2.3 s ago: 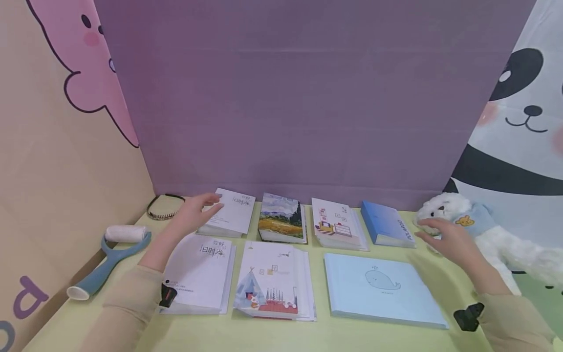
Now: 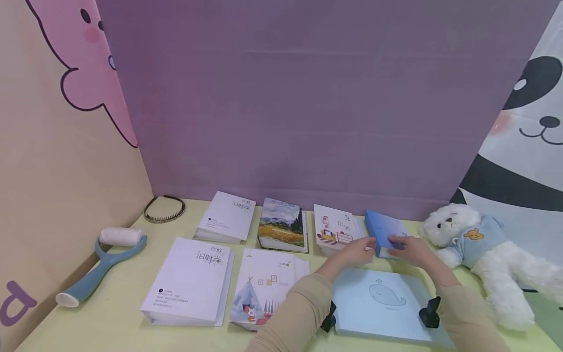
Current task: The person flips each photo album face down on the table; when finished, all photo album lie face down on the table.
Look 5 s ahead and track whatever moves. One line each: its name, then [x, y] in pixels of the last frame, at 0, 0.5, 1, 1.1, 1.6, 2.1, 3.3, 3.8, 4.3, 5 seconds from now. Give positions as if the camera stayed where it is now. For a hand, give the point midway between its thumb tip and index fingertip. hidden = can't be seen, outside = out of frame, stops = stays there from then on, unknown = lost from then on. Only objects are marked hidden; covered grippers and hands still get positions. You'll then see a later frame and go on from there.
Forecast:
left hand: [383, 242] [384, 251] [385, 251] [385, 249] [385, 241] [382, 239] [391, 243] [395, 247] [394, 253] [389, 261]
right hand: [395, 243] [394, 246] [394, 245] [394, 245] [396, 237] [397, 228] [408, 222] [410, 224] [417, 226] [428, 235]

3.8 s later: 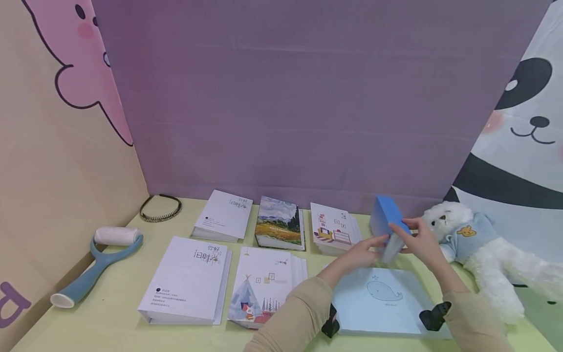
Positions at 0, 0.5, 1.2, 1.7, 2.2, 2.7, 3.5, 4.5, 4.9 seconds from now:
blue gradient Polaroid album: [389, 227] [391, 230] [392, 234] [395, 237] stops
left hand: [391, 244] [390, 250] [385, 258] [376, 241] [368, 242] [357, 234] [336, 221] [329, 235] [332, 237]
right hand: [405, 221] [412, 224] [422, 233] [427, 239] [423, 243] [421, 239] [365, 225] [339, 237] [338, 240]

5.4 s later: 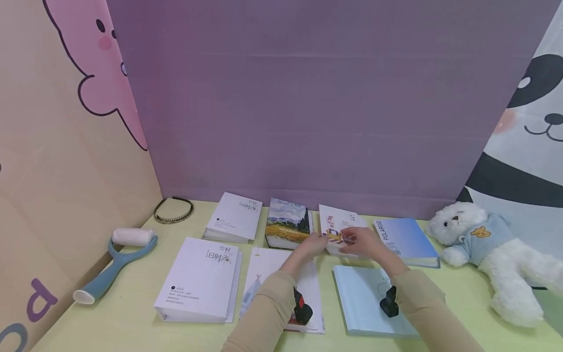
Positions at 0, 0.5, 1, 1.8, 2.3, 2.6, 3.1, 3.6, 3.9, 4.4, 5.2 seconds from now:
white illustrated album with tan spine: [343, 231] [344, 229] [344, 226] [339, 220] [336, 216] [336, 215] [339, 215] [342, 216] [343, 217] [344, 218] [356, 220]
left hand: [338, 234] [338, 235] [333, 226] [335, 223] [335, 216] [337, 212] [340, 210] [342, 210] [342, 213] [342, 216] [354, 230]
right hand: [348, 239] [352, 235] [352, 230] [349, 225] [349, 221] [349, 219] [355, 217] [360, 214] [361, 213] [362, 212] [378, 214]

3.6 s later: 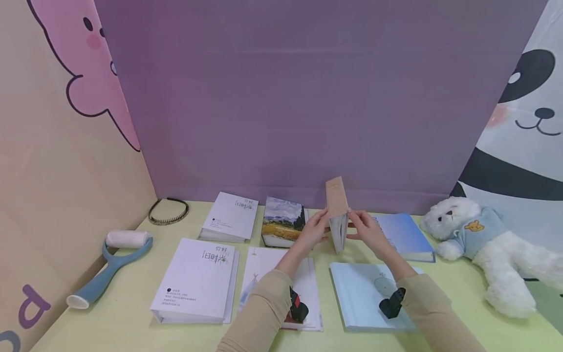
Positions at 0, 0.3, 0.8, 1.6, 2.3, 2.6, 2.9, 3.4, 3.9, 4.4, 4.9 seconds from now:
white illustrated album with tan spine: [338, 213] [339, 215] [340, 216] [351, 217] [354, 221] [353, 225] [350, 226] [347, 228] [344, 228] stops
left hand: [338, 208] [338, 210] [338, 214] [351, 227] [353, 236] [348, 239] [349, 239] [343, 241] stops
right hand: [356, 211] [356, 211] [358, 210] [374, 210] [375, 214] [377, 220] [378, 221] [379, 229] [378, 231] [376, 235] [374, 237]

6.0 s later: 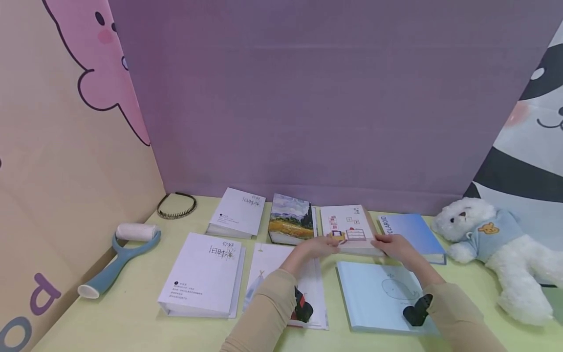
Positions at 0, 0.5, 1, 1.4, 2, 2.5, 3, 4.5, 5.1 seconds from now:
left hand: [349, 243] [348, 236] [333, 222] [314, 212] [284, 209] [282, 223] [282, 227] [281, 224] [281, 212]
right hand: [380, 236] [379, 232] [358, 220] [340, 215] [313, 213] [303, 223] [300, 225] [297, 227] [296, 218]

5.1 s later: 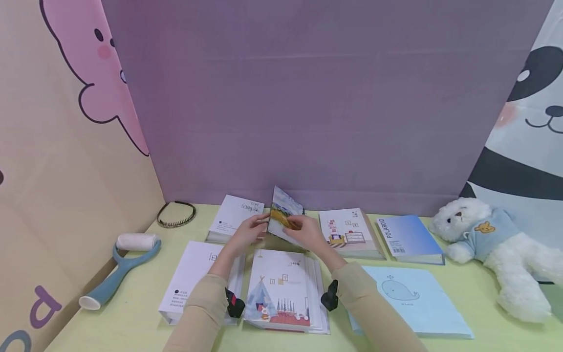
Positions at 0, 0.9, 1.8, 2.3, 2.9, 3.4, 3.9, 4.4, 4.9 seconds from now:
landscape painting album: [286, 216] [282, 213] [282, 213] [284, 213] [291, 214] [299, 216] [297, 220] [294, 222] [292, 223]
left hand: [280, 217] [279, 217] [280, 212] [285, 218] [290, 226] [294, 230] [289, 232] [286, 234] [282, 237]
right hand: [295, 222] [294, 220] [298, 211] [301, 210] [309, 207] [315, 207] [319, 214] [320, 220] [320, 222]

